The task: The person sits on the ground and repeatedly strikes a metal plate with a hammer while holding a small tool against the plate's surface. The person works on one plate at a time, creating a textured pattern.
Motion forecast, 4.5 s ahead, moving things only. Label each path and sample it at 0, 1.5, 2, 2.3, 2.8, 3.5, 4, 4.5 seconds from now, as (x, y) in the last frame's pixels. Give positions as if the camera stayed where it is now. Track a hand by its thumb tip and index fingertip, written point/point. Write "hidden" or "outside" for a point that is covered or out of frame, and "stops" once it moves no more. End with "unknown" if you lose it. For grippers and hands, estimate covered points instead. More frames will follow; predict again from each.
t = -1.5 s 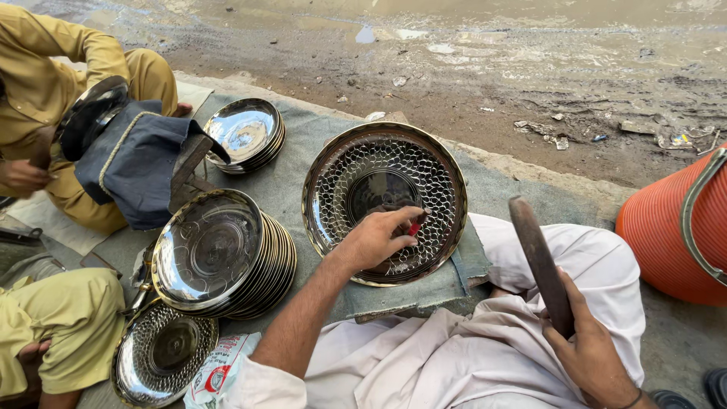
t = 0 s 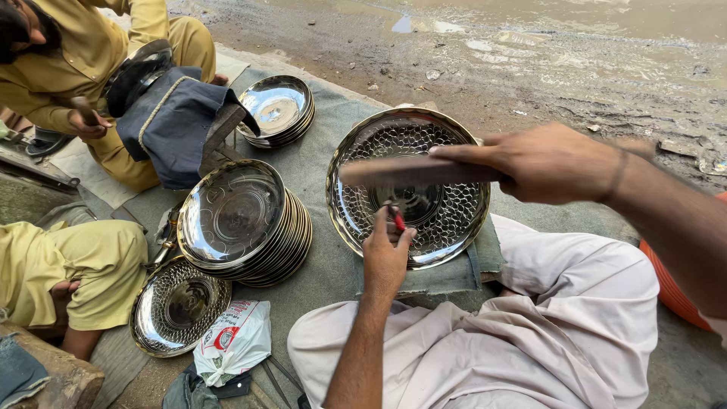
long wooden mallet stick: (494, 166) (532, 221) (557, 327) (566, 283) (510, 222) (451, 163) (500, 190) (543, 286)
small red-handled punch tool: (396, 218) (427, 209) (448, 234) (418, 207) (406, 225) (378, 220) (399, 211) (428, 233)
shiny patterned metal plate: (408, 189) (404, 182) (408, 175) (402, 186) (392, 210) (400, 196) stops
left hand: (412, 229)/(396, 211) (428, 223)/(429, 191) (431, 232)/(462, 225) (422, 218)/(422, 186) (411, 239)/(406, 209) (396, 225)/(378, 216) (411, 222)/(403, 201) (424, 244)/(444, 223)
right hand: (501, 176)/(439, 150) (547, 251)/(523, 189) (549, 351)/(563, 297) (554, 309)/(580, 252) (517, 248)/(499, 184) (449, 179)/(390, 144) (506, 214)/(464, 155) (528, 311)/(543, 254)

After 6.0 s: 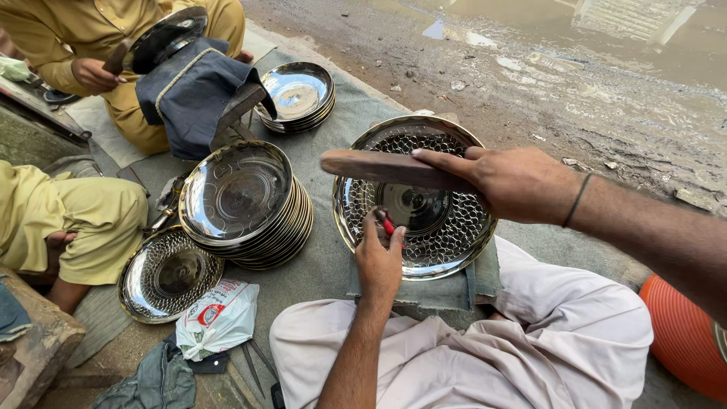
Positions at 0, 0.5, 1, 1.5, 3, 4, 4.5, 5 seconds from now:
long wooden mallet stick: (466, 178) (544, 264) (544, 309) (527, 209) (526, 202) (542, 274) (493, 193) (552, 336)
small red-handled punch tool: (386, 224) (429, 226) (405, 216) (403, 221) (415, 226) (389, 229) (390, 238) (447, 250)
left hand: (402, 230)/(383, 211) (430, 243)/(433, 208) (416, 231)/(411, 199) (409, 234)/(395, 206) (424, 242)/(415, 214) (405, 239)/(383, 212) (404, 245)/(385, 229) (443, 262)/(462, 234)
right hand: (478, 179)/(427, 163) (545, 295)/(534, 229) (532, 332)/(555, 279) (533, 227)/(484, 184) (546, 220)/(498, 178) (534, 297)/(552, 241) (490, 196)/(435, 175) (536, 365)/(547, 305)

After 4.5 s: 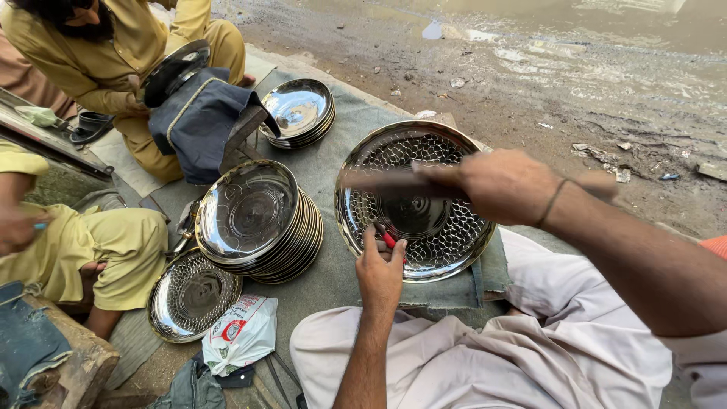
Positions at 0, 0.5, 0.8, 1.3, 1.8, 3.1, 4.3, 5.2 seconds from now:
long wooden mallet stick: (477, 183) (560, 320) (558, 320) (539, 242) (462, 171) (552, 338) (548, 256) (539, 210)
small red-handled punch tool: (387, 237) (442, 244) (444, 249) (399, 231) (400, 235) (449, 262) (432, 231) (426, 227)
left hand: (402, 243)/(382, 229) (439, 256)/(456, 227) (434, 258)/(457, 238) (411, 238)/(393, 217) (412, 243)/(390, 222) (440, 269)/(463, 252) (431, 249)/(433, 218) (431, 245)/(423, 213)
right hand: (474, 186)/(419, 172) (545, 351)/(552, 290) (548, 349)/(565, 290) (548, 248)/(499, 205) (469, 176)/(421, 148) (558, 374)/(554, 311) (566, 286)/(539, 223) (538, 237)/(506, 170)

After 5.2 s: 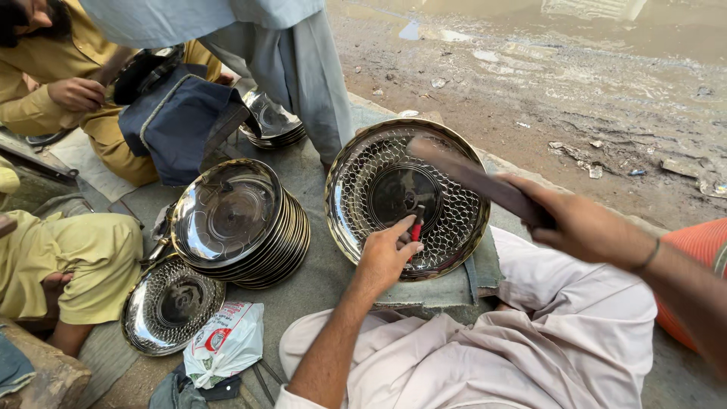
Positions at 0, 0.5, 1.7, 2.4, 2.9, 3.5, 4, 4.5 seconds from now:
long wooden mallet stick: (528, 210) (544, 319) (521, 211) (526, 203) (564, 283) (528, 212) (487, 166) (529, 184)
small red-handled punch tool: (417, 227) (436, 244) (406, 224) (411, 222) (433, 235) (405, 221) (385, 225) (402, 221)
left hand: (422, 245)/(413, 214) (435, 254)/(447, 226) (413, 243)/(404, 215) (418, 241)/(406, 212) (432, 248)/(445, 218) (412, 235)/(401, 207) (401, 234)/(384, 216) (412, 232)/(398, 205)
right hand: (527, 236)/(497, 172) (541, 348)/(544, 285) (525, 228)/(475, 181) (542, 225)/(493, 179) (551, 311)/(569, 252) (548, 232)/(511, 190) (489, 171)/(429, 157) (524, 186)/(477, 172)

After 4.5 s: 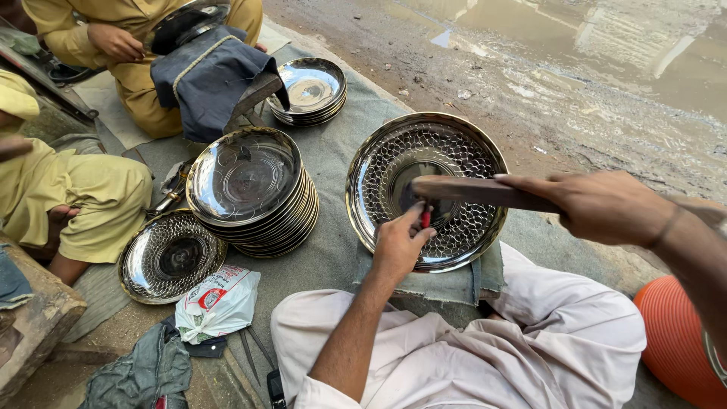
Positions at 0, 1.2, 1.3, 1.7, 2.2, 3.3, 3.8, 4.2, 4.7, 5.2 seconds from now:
long wooden mallet stick: (562, 200) (546, 217) (542, 205) (517, 162) (511, 150) (531, 193) (555, 281) (514, 186) (542, 200) (504, 214)
small red-handled punch tool: (426, 217) (422, 214) (413, 214) (396, 223) (401, 216) (424, 209) (421, 209) (418, 209) (407, 212) (372, 217)
left hand: (434, 230)/(424, 201) (431, 228)/(422, 197) (424, 227)/(407, 199) (414, 226)/(394, 220) (417, 220)/(398, 209) (434, 223)/(427, 192) (431, 223)/(425, 191) (428, 224)/(414, 194) (418, 222)/(402, 197) (387, 226)/(370, 206)
right hand: (557, 201)/(511, 180) (553, 238)/(536, 179) (552, 221)/(501, 182) (480, 174)/(434, 171) (481, 168)/(437, 157) (535, 223)/(516, 156) (544, 304)/(566, 250) (540, 210)/(496, 163) (540, 212)/(489, 168) (498, 237)/(517, 194)

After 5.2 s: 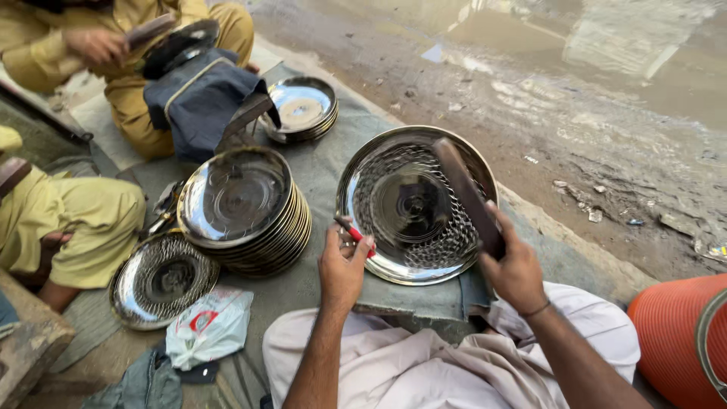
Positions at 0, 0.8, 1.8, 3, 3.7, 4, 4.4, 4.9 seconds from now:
long wooden mallet stick: (484, 225) (562, 326) (509, 185) (543, 332) (510, 191) (524, 185) (544, 222) (552, 323)
small red-handled punch tool: (354, 233) (444, 230) (396, 220) (456, 250) (409, 220) (399, 228) (434, 223) (449, 252)
left hand: (370, 241)/(353, 222) (441, 243)/(459, 216) (414, 225)/(396, 213) (447, 254)/(474, 244) (422, 230)/(408, 212) (416, 231)/(399, 220) (440, 236)/(435, 202) (441, 257)/(468, 244)
right hand: (479, 248)/(495, 205) (540, 338)/(565, 301) (505, 197)/(450, 164) (534, 363)/(550, 311) (530, 204)/(477, 177) (503, 182)/(446, 179) (552, 236)/(517, 186) (548, 347)/(563, 292)

